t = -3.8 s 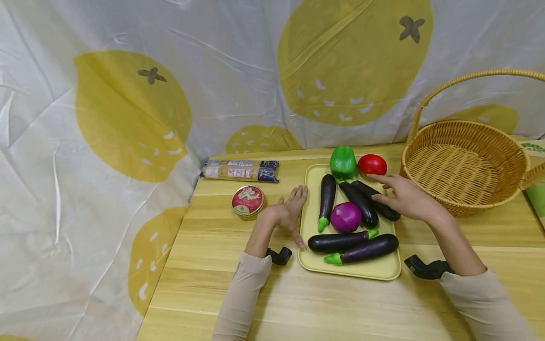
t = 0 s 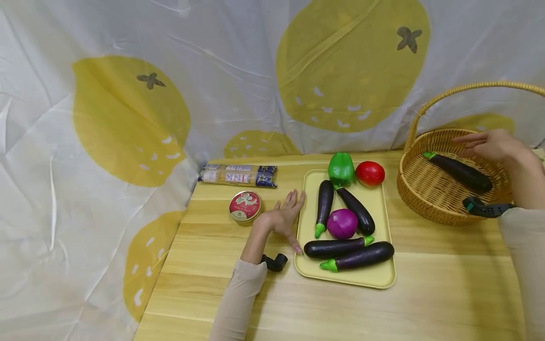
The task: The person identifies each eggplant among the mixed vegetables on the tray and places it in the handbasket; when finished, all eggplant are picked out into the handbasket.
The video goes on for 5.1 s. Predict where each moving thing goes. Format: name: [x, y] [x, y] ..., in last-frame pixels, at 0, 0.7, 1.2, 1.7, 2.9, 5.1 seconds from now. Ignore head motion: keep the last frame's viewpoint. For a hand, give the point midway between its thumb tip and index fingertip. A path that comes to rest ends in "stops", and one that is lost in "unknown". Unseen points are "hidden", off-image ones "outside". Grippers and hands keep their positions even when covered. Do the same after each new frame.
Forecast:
right hand: [450, 145] [376, 180] [352, 197] [350, 203] [352, 206] unknown

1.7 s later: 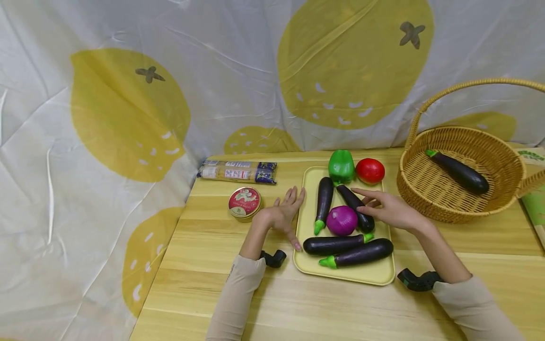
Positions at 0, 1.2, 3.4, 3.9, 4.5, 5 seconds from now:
dark purple eggplant: [357, 208] [362, 208] hidden hidden [445, 179] [445, 179]

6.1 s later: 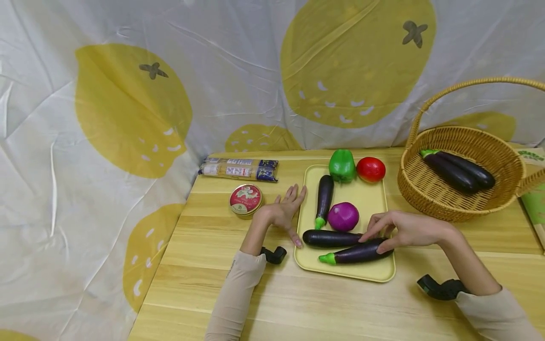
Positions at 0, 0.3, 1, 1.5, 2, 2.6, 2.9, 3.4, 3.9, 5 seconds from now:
dark purple eggplant: [360, 252] [360, 251] [363, 247] [363, 249] [375, 241] [417, 177] [428, 174] [429, 175] [433, 177] [453, 179]
right hand: [364, 249] [363, 247] [366, 245] [363, 249] [379, 239] [425, 178] [429, 169] [429, 169] [433, 170] [461, 176]

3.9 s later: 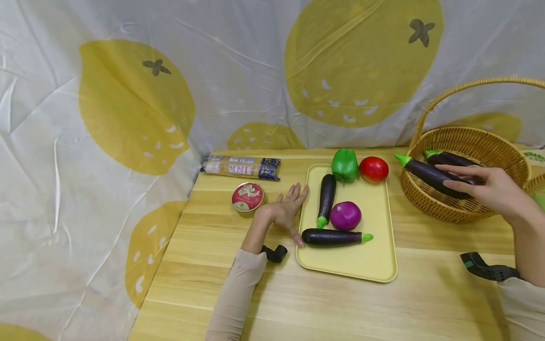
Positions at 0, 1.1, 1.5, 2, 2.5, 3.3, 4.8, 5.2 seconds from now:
dark purple eggplant: [437, 177] [457, 180] [455, 180] [451, 186] stops
right hand: [437, 171] [465, 177] [456, 174] [452, 178] [454, 180] [392, 192] [321, 188] [314, 188]

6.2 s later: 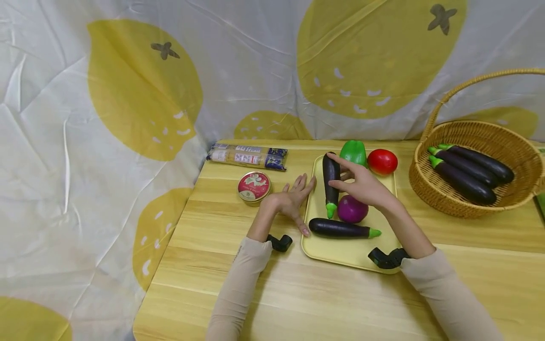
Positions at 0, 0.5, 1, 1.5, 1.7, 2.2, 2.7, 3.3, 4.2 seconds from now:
dark purple eggplant: [331, 181] [347, 190] [370, 181] [388, 175] [390, 173] [376, 181] [348, 202] [357, 194] [457, 152]
right hand: [323, 169] [338, 175] [364, 167] [385, 159] [388, 158] [370, 166] [344, 188] [353, 181] [456, 139]

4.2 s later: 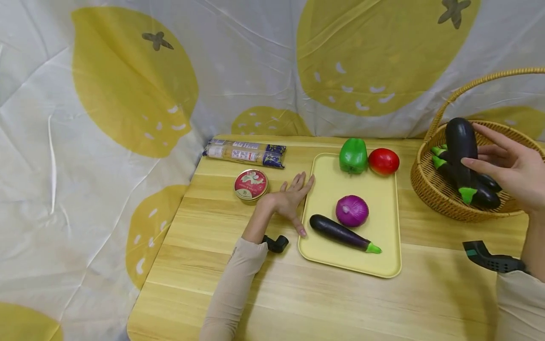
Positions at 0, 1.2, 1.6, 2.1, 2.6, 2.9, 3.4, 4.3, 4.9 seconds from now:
dark purple eggplant: [463, 155] [445, 184] stops
dark purple eggplant: [341, 233] [341, 233] [341, 233] [334, 231] [337, 230] [337, 229] [342, 232] [374, 195] [428, 178]
right hand: [462, 141] [426, 163] [346, 201] [311, 229] [316, 226] [314, 226] [314, 220] [355, 178] [411, 158]

